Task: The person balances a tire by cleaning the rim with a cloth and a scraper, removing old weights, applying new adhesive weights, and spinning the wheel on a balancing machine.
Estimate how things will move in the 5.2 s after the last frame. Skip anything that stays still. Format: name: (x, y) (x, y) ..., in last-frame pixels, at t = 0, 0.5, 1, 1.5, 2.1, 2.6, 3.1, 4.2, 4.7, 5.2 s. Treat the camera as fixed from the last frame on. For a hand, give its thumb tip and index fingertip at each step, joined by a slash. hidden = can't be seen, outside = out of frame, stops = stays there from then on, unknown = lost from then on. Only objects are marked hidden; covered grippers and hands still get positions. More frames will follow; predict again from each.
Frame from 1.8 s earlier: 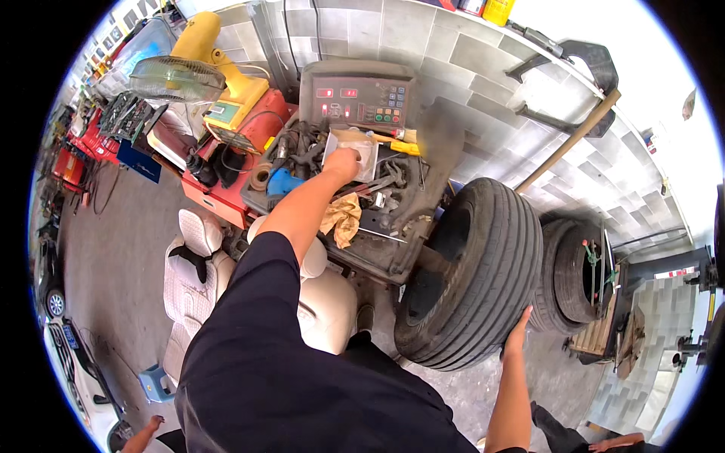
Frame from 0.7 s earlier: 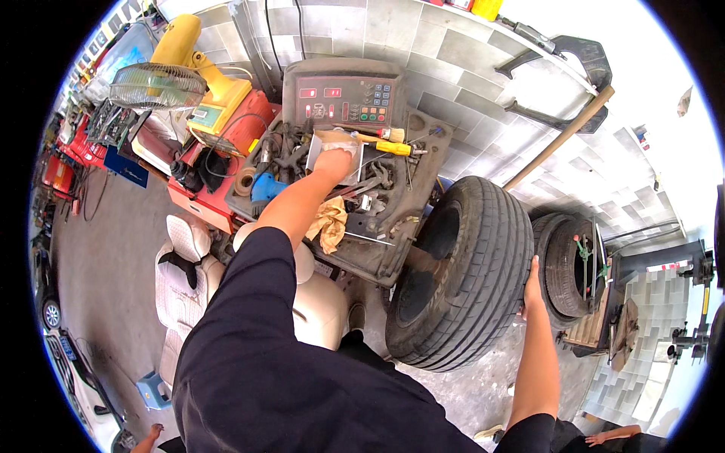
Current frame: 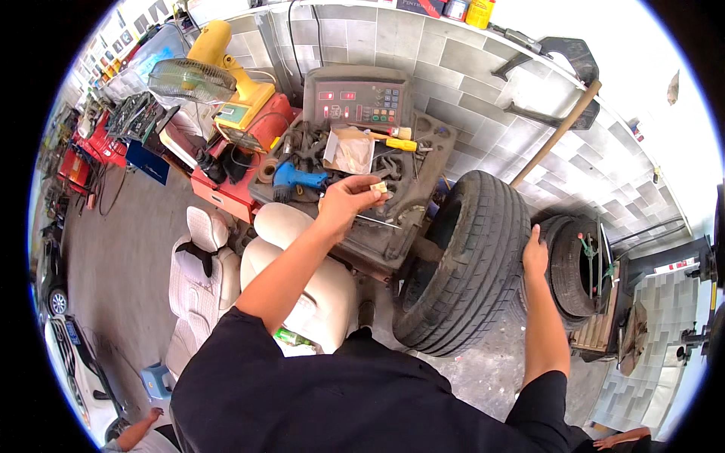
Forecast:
small adhesive wheel weight: (379, 188) (443, 288) (440, 340) (442, 336) (447, 333) (448, 336) (454, 340) (464, 340) (446, 309) (410, 308)
left hand: (377, 193)/(378, 182) (437, 295)/(439, 281) (440, 331)/(440, 327) (439, 333)/(438, 320) (444, 328)/(444, 319) (444, 332)/(441, 320) (452, 334)/(451, 322) (457, 348)/(460, 326) (441, 309)/(444, 299) (405, 307)/(407, 298)
right hand: (536, 226)/(538, 237) (453, 296)/(455, 286) (450, 339)/(453, 326) (449, 348)/(453, 343) (457, 342)/(459, 338) (455, 346)/(460, 343) (462, 344)/(470, 343) (474, 349)/(479, 342) (483, 349)/(488, 346) (492, 351)/(503, 341)

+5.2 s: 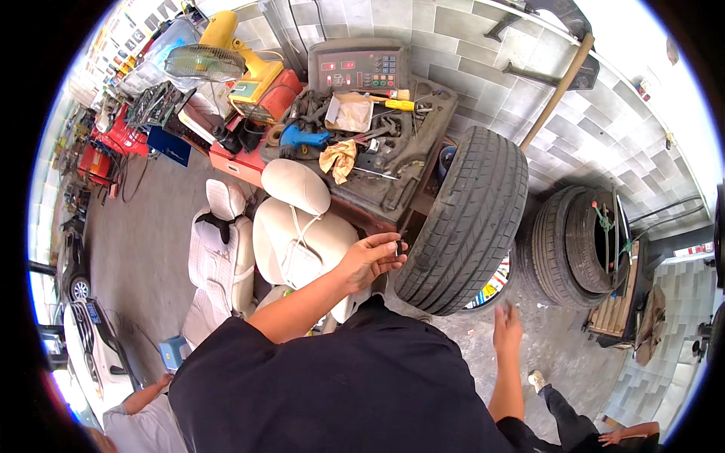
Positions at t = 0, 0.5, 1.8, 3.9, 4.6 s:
small adhesive wheel weight: (399, 247) (375, 249) (362, 239) stops
left hand: (393, 244)/(397, 238) (370, 244)/(375, 241) (357, 233)/(363, 231) stops
right hand: (493, 310)/(507, 302) (488, 243)/(514, 238) (523, 184)/(510, 206) (517, 175)/(512, 201) (515, 182)/(513, 205)

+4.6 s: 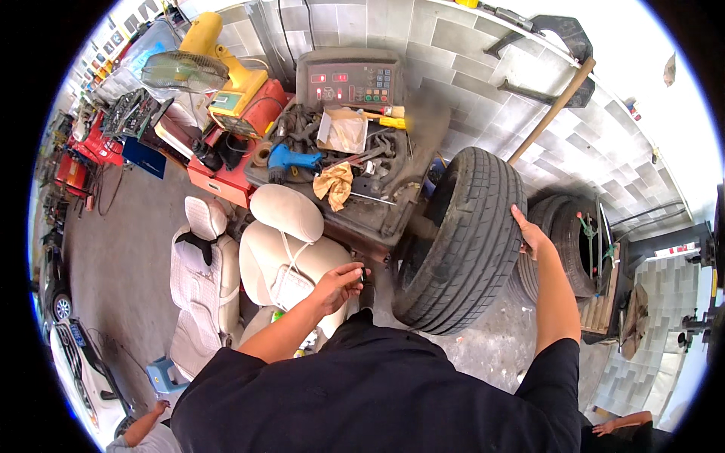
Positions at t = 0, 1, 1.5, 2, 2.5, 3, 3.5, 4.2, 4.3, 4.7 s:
black tire on alloy wheel: (462, 240) (478, 253) (500, 284) (500, 290) (501, 296) (500, 296) (503, 300) (498, 297) (498, 297) (496, 286)
small adhesive wheel weight: (364, 274) (385, 284) (407, 289) (427, 293) (445, 296) stops
left hand: (359, 270)/(362, 266) (380, 280)/(384, 281) (415, 267)/(418, 269) (442, 283)/(447, 280) (440, 296)/(447, 295) (442, 296)/(447, 298) (442, 295)/(444, 297) (439, 294)/(441, 296) (438, 295)/(441, 297) (436, 296)/(442, 302)
right hand: (513, 207)/(508, 226) (483, 319)/(474, 313) (471, 320)/(469, 319) (470, 320)/(472, 321) (475, 321)/(473, 316) (471, 322)/(476, 322) (474, 326)/(479, 328) (470, 322)/(476, 322) stops

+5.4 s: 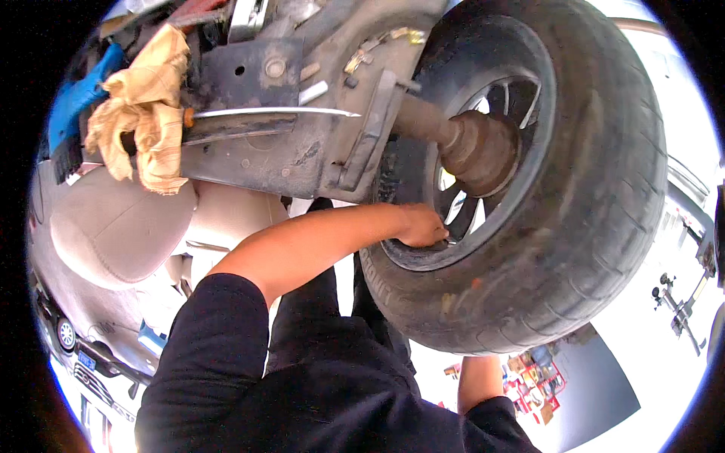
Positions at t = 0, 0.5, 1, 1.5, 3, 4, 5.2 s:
black tire on alloy wheel: (512, 176) (479, 140) (482, 143) (481, 138) (513, 170) (483, 174) (483, 174)
left hand: (442, 233)/(431, 237) (442, 231)/(439, 224) (443, 224)/(440, 217) (441, 218)/(437, 209) unknown
right hand: (493, 286)/(487, 271) (489, 258)/(479, 239) (497, 255)/(485, 233) (498, 247)/(482, 226) (650, 299)/(650, 266) (455, 371)/(447, 371) (458, 331)/(450, 329)

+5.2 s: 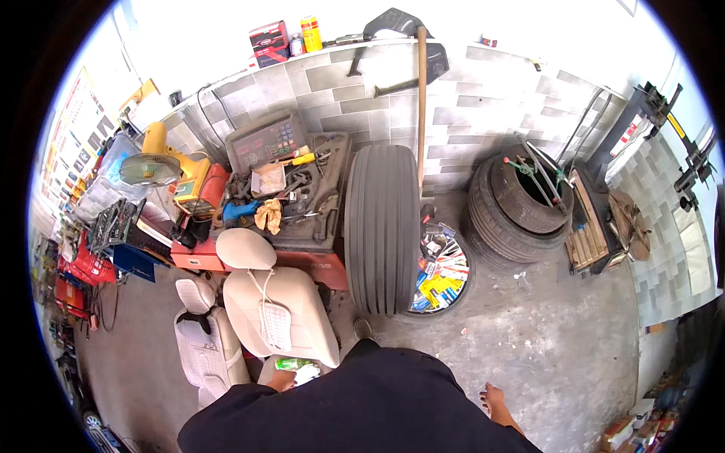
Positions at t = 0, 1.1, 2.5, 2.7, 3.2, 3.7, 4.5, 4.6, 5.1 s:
left hand: (298, 378)/(296, 377) (316, 372)/(314, 375) (323, 373)/(322, 376) (325, 373)/(322, 376) (326, 370)/(325, 375) stops

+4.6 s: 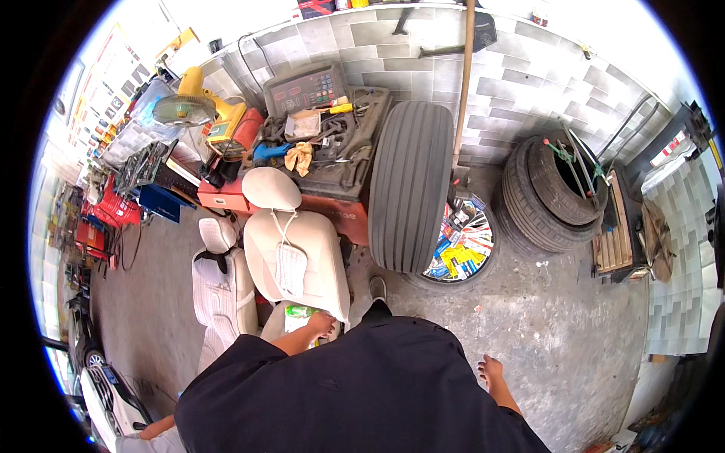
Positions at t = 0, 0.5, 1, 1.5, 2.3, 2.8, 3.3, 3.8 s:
right hand: (484, 356)/(482, 359) (485, 354)/(483, 358) (487, 352)/(483, 356) (484, 352)/(484, 354) (486, 350)/(484, 354) (484, 350)/(483, 353) (483, 349)/(483, 351) (483, 342)/(482, 344)

